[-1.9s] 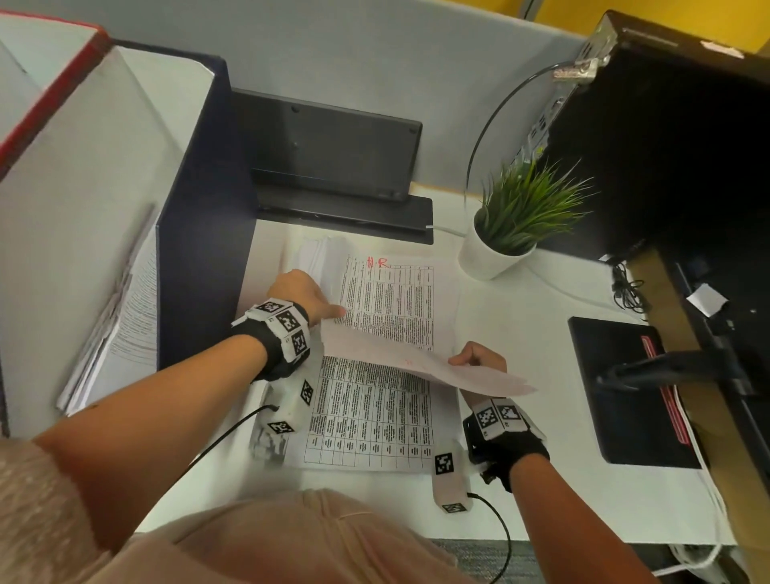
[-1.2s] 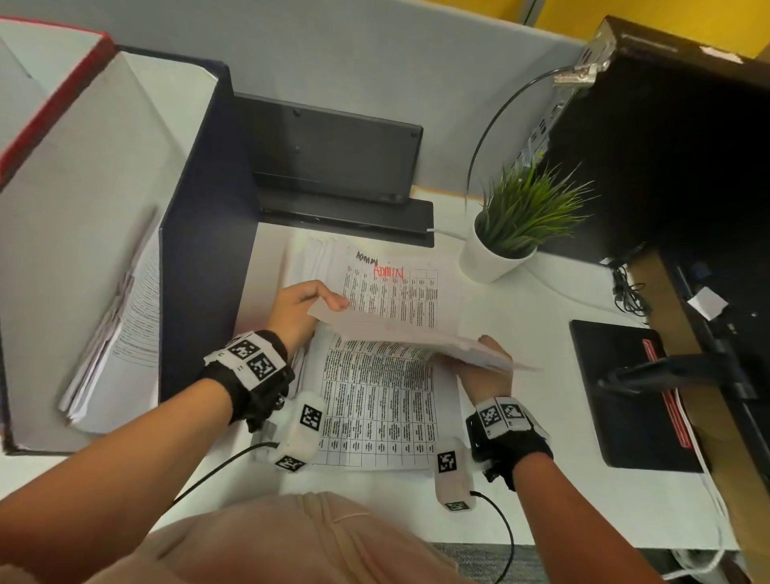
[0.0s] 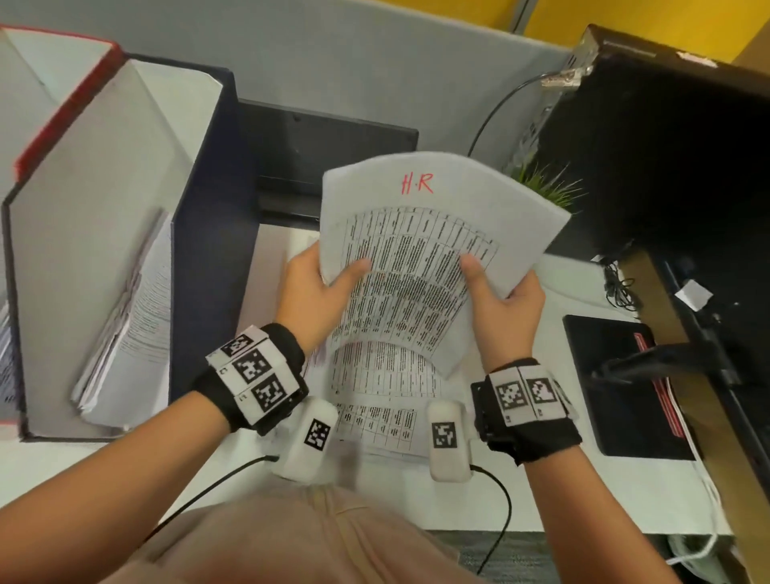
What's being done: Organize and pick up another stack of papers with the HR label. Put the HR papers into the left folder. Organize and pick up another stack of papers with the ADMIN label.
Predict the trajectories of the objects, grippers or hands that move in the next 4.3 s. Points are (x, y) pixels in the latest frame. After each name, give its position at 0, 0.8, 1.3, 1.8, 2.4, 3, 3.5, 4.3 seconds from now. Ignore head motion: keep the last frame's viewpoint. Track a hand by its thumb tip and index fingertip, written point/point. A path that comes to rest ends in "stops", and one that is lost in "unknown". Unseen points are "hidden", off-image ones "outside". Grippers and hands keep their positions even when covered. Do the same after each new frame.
thin stack of HR-labelled papers: (415, 267) (259, 129) outside (34, 265) outside outside hidden hidden
paper stack labelled ADMIN in red and black: (385, 367) (385, 367) (385, 367) (385, 367) (385, 367) (385, 367) (385, 367) (371, 330)
left hand: (366, 255)/(361, 231) (212, 142)/(200, 143) outside (25, 297)/(15, 273) outside (325, 314)/(313, 315) (330, 318)/(315, 324) (314, 300)/(326, 298)
right hand: (467, 259)/(484, 242) (421, 264)/(435, 238) (412, 353)/(442, 323) (415, 366)/(452, 326) (416, 365)/(454, 324) (408, 365)/(451, 330) (401, 361)/(444, 322) (424, 345)/(446, 320)

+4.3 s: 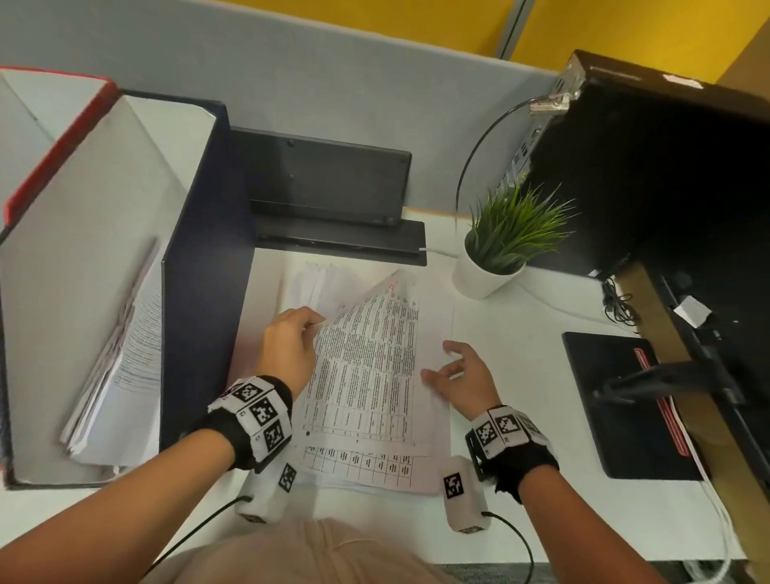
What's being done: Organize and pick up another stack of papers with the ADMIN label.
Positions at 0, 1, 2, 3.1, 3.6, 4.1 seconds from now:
paper stack labelled ADMIN in red and black: (367, 359) (381, 376) (388, 391) (383, 368) (390, 395) (391, 394)
left hand: (309, 327)/(321, 324) (311, 338)/(315, 335) (334, 322)/(313, 338) (314, 326)/(329, 330) (337, 330)/(320, 335) (322, 319)/(330, 311)
right hand: (422, 369)/(444, 342) (441, 387)/(444, 377) (457, 391)/(462, 393) (449, 375)/(450, 376) (456, 389)/(463, 389) (457, 383)/(458, 381)

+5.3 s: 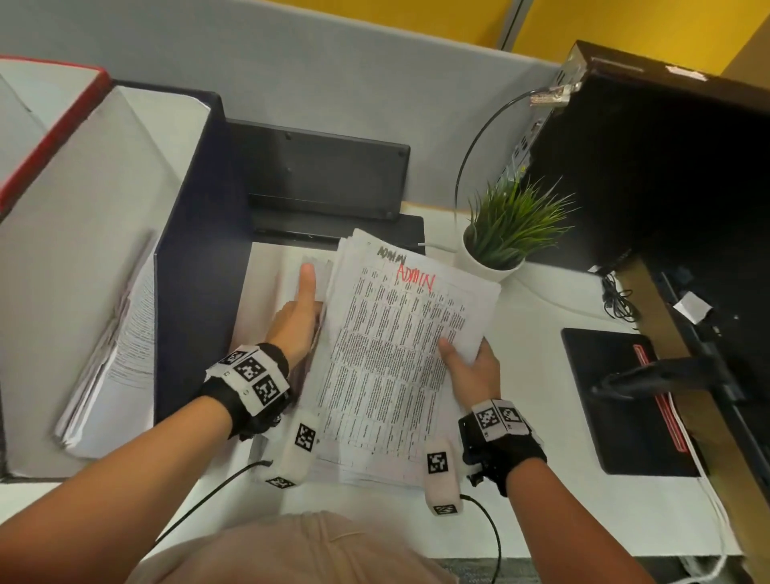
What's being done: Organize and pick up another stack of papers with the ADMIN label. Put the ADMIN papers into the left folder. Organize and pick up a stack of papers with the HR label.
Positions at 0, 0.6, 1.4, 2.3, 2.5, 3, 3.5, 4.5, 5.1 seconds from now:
paper stack labelled ADMIN in red and black: (391, 359) (420, 292) (404, 237) (143, 284) (138, 313) (137, 355) (163, 344) (125, 369) (125, 369)
left hand: (312, 263)/(349, 317) (363, 274)/(356, 243) (343, 254)/(339, 237) (130, 306)/(78, 281) (124, 317)/(104, 287) (126, 334)/(143, 316) (148, 353)/(162, 325) (322, 328)/(304, 349) (310, 318)/(324, 316)
right hand: (441, 339)/(452, 327) (463, 281)/(491, 254) (430, 278)/(454, 255) (418, 380)/(446, 349) (417, 380)/(446, 346) (418, 380)/(444, 347) (418, 382)/(444, 347) (411, 387)/(435, 346) (408, 386)/(435, 337)

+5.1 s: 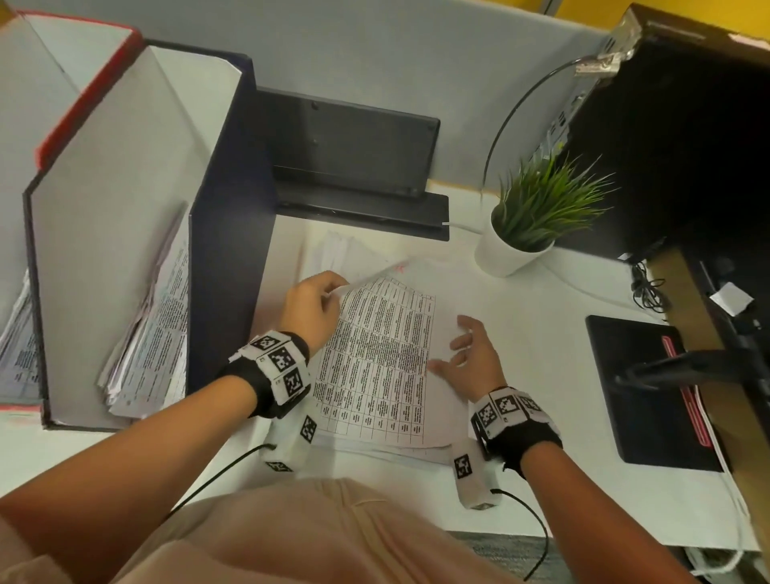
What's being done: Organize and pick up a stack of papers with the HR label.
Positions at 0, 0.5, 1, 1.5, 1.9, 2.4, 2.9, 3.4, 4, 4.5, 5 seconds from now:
thicker stack of HR-labelled papers: (379, 353) (394, 353) (398, 355) (393, 351) (394, 354) (390, 352) (398, 350) (397, 355) (404, 358) (399, 351) (400, 359)
left hand: (334, 291)/(348, 290) (329, 265)/(332, 294) (342, 298)/(336, 304) (341, 297)/(352, 295) (339, 290)/(327, 306) (328, 301)/(339, 315) (334, 304)/(351, 309) (350, 284)/(334, 299) (339, 292)/(353, 292) (336, 279)/(345, 287) (363, 303)/(334, 301)
right hand: (428, 364)/(457, 317) (457, 356)/(461, 349) (451, 354)/(457, 345) (444, 353)/(471, 333) (452, 358)/(467, 363) (448, 360)/(458, 363) (445, 354)/(470, 333) (469, 367)/(467, 357) (470, 360)/(476, 364) (458, 357)/(462, 358) (461, 365)/(460, 359)

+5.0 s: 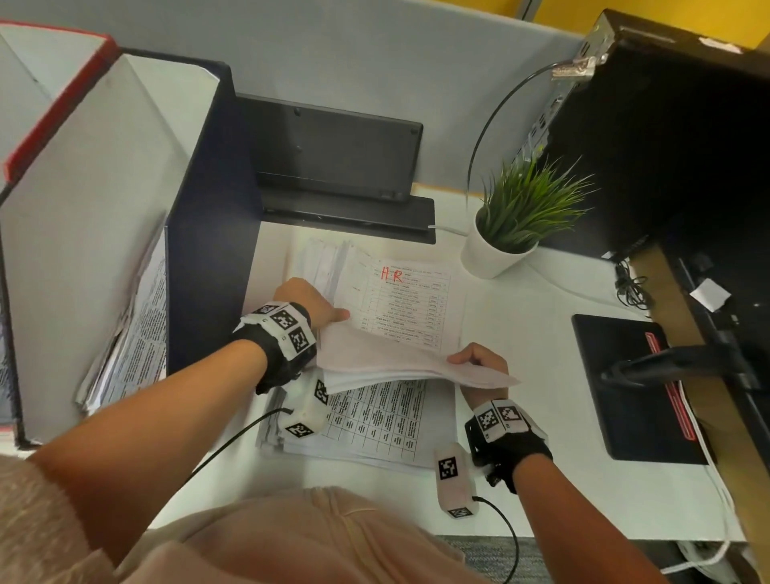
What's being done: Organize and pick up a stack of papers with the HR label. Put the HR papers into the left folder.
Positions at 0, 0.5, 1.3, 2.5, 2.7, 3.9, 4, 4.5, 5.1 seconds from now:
thicker stack of HR-labelled papers: (387, 364) (387, 367) (393, 351) (409, 279) (387, 278) outside outside outside outside
left hand: (349, 308)/(321, 307) (334, 303)/(331, 323) (324, 313)/(338, 315) (358, 266)/(353, 245) (366, 288)/(347, 277) outside outside (29, 320)/(22, 298) (116, 66)/(129, 45)
right hand: (449, 368)/(448, 362) (459, 365)/(451, 355) (442, 355)/(458, 347) (449, 277)/(474, 262) (426, 295)/(444, 276) (413, 363)/(441, 332) (413, 366)/(441, 335) (412, 368)/(447, 335) (415, 367)/(453, 329)

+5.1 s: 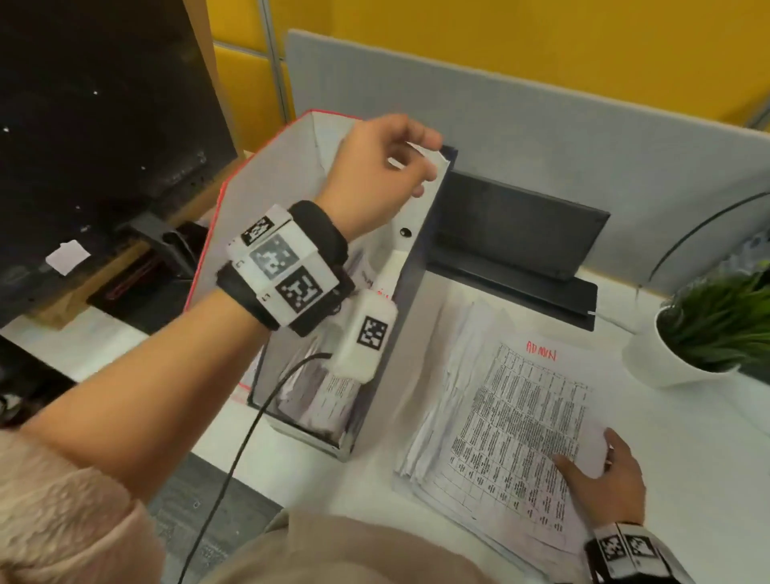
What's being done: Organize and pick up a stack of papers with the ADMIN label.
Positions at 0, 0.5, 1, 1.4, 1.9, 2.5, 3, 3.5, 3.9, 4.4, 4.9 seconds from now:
thicker stack of HR-labelled papers: (265, 314) (263, 340) (263, 340) (263, 340) hidden hidden hidden hidden hidden hidden hidden
paper stack labelled ADMIN in red: (520, 431) (520, 431) (522, 437) (529, 440) (523, 434) (520, 444) (538, 442) (525, 458) (528, 449) (538, 444) (529, 452)
left hand: (423, 157)/(435, 144) (466, 367)/(462, 371) (473, 367)/(468, 383) (465, 365)/(477, 369) (474, 336)/(480, 354) (464, 359)/(471, 365) (486, 350)/(498, 355) (478, 367)/(457, 367) (459, 370)/(467, 372) (456, 370)/(476, 379) (462, 365)/(448, 374)
right hand: (553, 458)/(606, 433) (544, 455)/(604, 433) (539, 464)/(585, 417) (587, 443)/(626, 426) (594, 456)/(604, 450) (585, 468)/(607, 476) (588, 457)/(627, 444) (611, 494)/(618, 492) (599, 474)/(603, 468) (586, 462)/(593, 462) (603, 486)/(612, 487)

